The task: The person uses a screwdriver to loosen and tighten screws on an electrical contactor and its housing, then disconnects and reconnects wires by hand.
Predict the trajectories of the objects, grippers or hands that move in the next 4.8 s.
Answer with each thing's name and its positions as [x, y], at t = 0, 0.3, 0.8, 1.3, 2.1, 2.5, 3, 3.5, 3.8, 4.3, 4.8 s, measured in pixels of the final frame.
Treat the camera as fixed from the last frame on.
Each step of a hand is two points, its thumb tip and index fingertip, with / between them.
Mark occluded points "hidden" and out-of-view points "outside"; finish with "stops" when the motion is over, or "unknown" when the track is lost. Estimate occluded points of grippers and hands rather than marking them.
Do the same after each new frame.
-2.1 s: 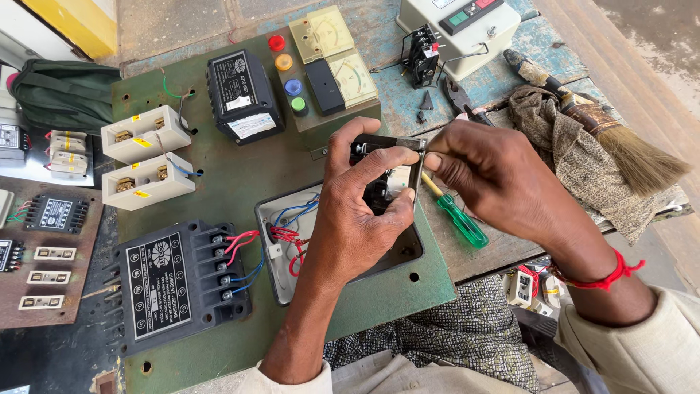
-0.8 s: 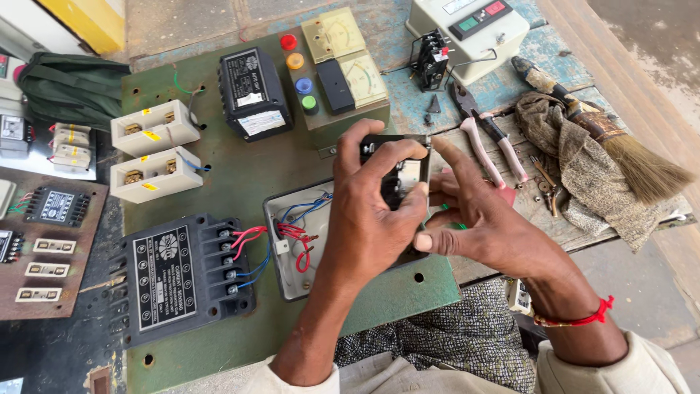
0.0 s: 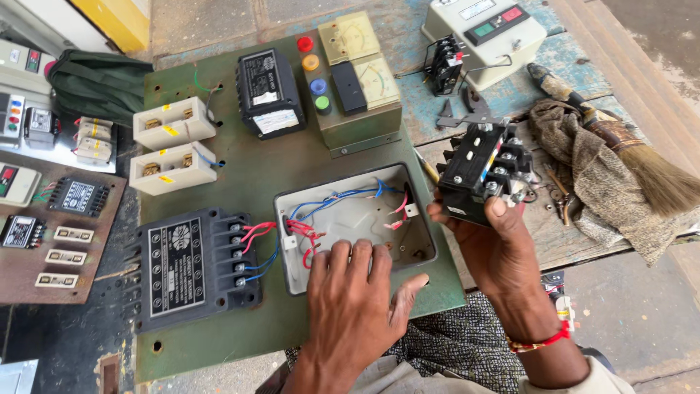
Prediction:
black electrical contactor: [481, 173] [482, 176] [486, 181] [490, 198] [486, 223] [463, 222] [493, 227] [496, 216] [492, 218] [487, 215] [498, 203]
green-handled screwdriver: [431, 173] [431, 173] [431, 173] [431, 173] [431, 173] [431, 173] [528, 196] [614, 162] [629, 159] [663, 173] [656, 165]
green metal panel with mounted electrical parts: [282, 178] [276, 173] [267, 180] [287, 178] stops
left hand: [419, 275]/[382, 256] [415, 274]/[379, 281] [417, 271]/[381, 281] [407, 285]/[369, 291] [494, 264]/[493, 179] [482, 252]/[476, 173] [488, 259]/[490, 181] [509, 255]/[479, 171] [503, 248]/[479, 180] [511, 247]/[465, 186] [526, 245]/[529, 202]
right hand: [496, 204]/[457, 179] [486, 211]/[452, 187] [494, 205]/[461, 179] [502, 222]/[461, 195] [517, 245]/[468, 219] [494, 250]/[480, 238] [528, 215]/[533, 202] [650, 151]/[655, 152] [698, 136]/[674, 133] outside outside

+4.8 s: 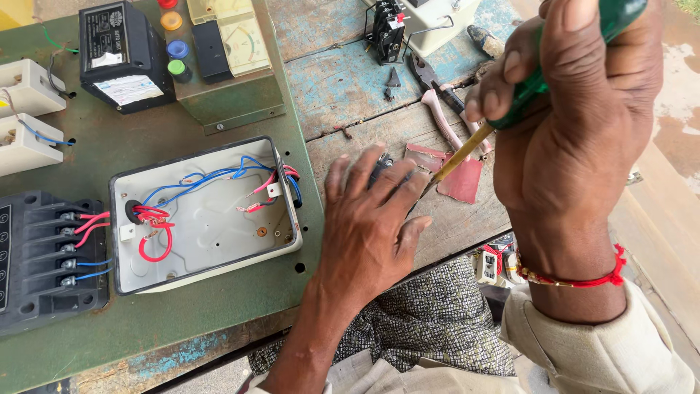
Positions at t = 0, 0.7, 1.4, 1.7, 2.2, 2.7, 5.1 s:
black electrical contactor: [392, 181] [393, 182] [392, 182] [393, 180] [405, 206] hidden [381, 191]
green-handled screwdriver: [503, 115] [498, 125] [503, 134] [496, 131] [467, 133] [476, 154] hidden
left hand: [425, 226]/[421, 176] [425, 221]/[425, 177] [421, 219]/[422, 180] [416, 215]/[423, 178] [421, 196]/[425, 184] [426, 203]/[432, 189] [484, 195]/[480, 173]
right hand: [579, 39]/[551, 50] [550, 54]/[545, 32] [538, 83]/[561, 44] [523, 63]/[545, 31] [562, 82]/[505, 101] [602, 120]/[523, 129] unknown

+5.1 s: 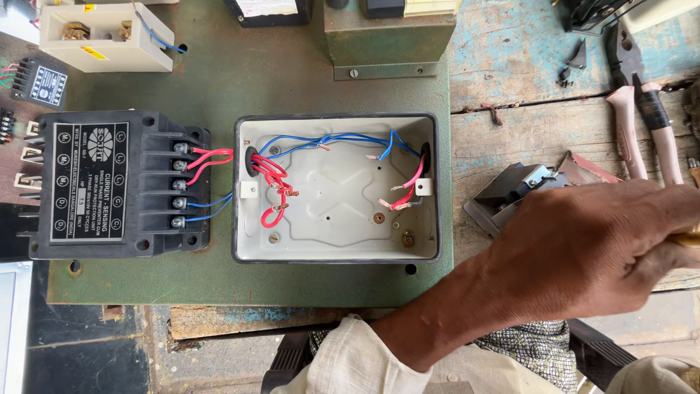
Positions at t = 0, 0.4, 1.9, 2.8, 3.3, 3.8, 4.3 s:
black electrical contactor: [520, 197] [520, 197] [545, 214] [551, 208] [538, 210] [527, 186] [526, 183]
green-handled screwdriver: hidden [680, 252] outside outside outside outside outside
left hand: [680, 254]/[692, 225] [650, 272]/outside [635, 237]/[647, 211] [620, 224]/[649, 205] [584, 238]/[595, 205] [574, 233]/[575, 212] [571, 236]/[580, 212]

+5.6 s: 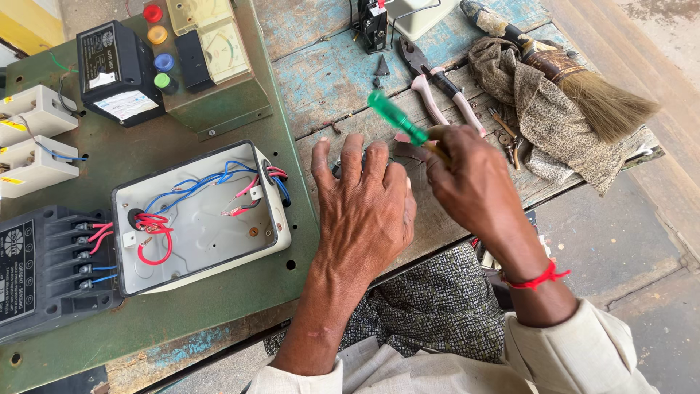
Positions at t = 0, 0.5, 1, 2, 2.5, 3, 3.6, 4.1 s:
black electrical contactor: [361, 170] [360, 172] [368, 179] [379, 180] [362, 185] [378, 194] stops
green-handled screwdriver: [420, 137] [409, 161] [388, 178] stops
small metal screw: hidden hidden [393, 190] [408, 166] [325, 177] [223, 190] [219, 187] [216, 191]
left hand: [411, 186]/[392, 177] [410, 183]/[389, 178] [378, 215]/[369, 183] [407, 205]/[394, 179] [388, 207]/[379, 194] [215, 189]/[224, 192] [207, 187]/[221, 186] [205, 193]/[218, 187]
right hand: [432, 154]/[431, 144] [420, 158]/[417, 145] [396, 203]/[395, 176] [412, 169]/[416, 160] [401, 174]/[400, 169] [220, 185]/[230, 171] [222, 180]/[230, 175] [218, 188]/[223, 177]

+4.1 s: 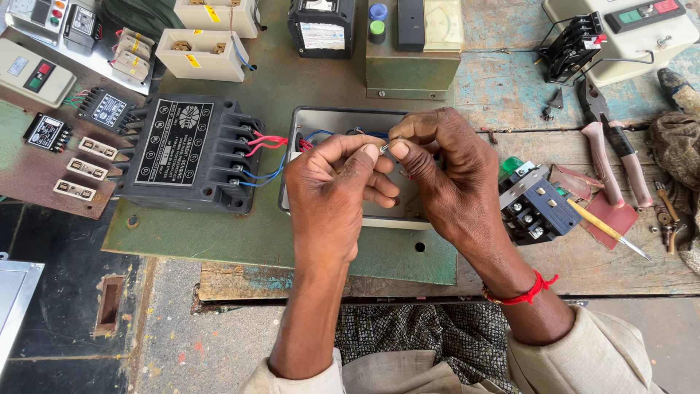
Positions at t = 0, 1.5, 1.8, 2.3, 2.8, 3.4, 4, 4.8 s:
small metal screw: [385, 148] [388, 138] [385, 144] [387, 143] [382, 149] [378, 156] [367, 166] [355, 176]
left hand: [373, 146]/[384, 145] [385, 144]/[386, 135] [386, 149]/[385, 140] [388, 148]/[385, 141] [378, 135]/[377, 134] [362, 155]/[364, 154] [356, 172]/[367, 164] [335, 175]/[347, 170]
right hand: [394, 146]/[398, 137] [400, 139]/[393, 142] [397, 141]/[390, 146] [395, 142]/[384, 155] [389, 152]/[384, 137] [395, 158]/[400, 135] [435, 162]/[442, 143] [592, 157]/[591, 142]

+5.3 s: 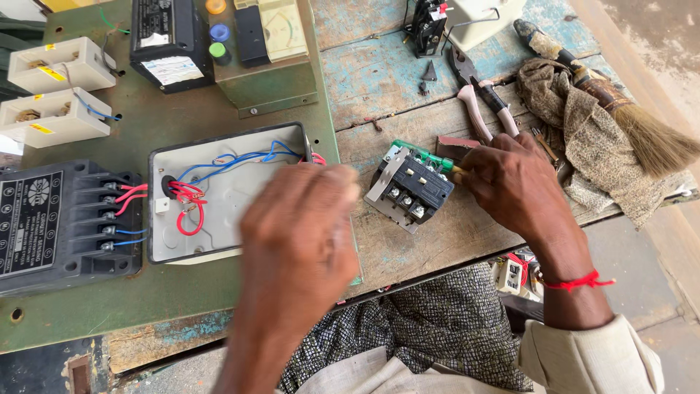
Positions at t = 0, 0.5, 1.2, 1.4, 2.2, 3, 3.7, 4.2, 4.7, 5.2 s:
black electrical contactor: [412, 188] [412, 188] [414, 198] [414, 197] [412, 200] [420, 195] [429, 201] stops
green-handled screwdriver: [451, 166] [524, 85] [391, 86] [382, 84] hidden hidden hidden hidden hidden hidden
left hand: [340, 199]/[346, 174] [402, 150]/[406, 120] [406, 139]/[406, 128] [404, 140]/[405, 129] [398, 144]/[403, 131] [397, 154]/[399, 139] [405, 157]/[406, 144] [407, 155]/[405, 145] [412, 151]/[409, 148] [415, 150]/[411, 146]
right hand: [458, 176]/[470, 172] [512, 23]/[486, 30] outside/[416, 64] outside/[417, 63] outside/[430, 28] outside/[431, 57] outside/[427, 96] outside/[430, 86] outside/[437, 78] outside/[404, 67]

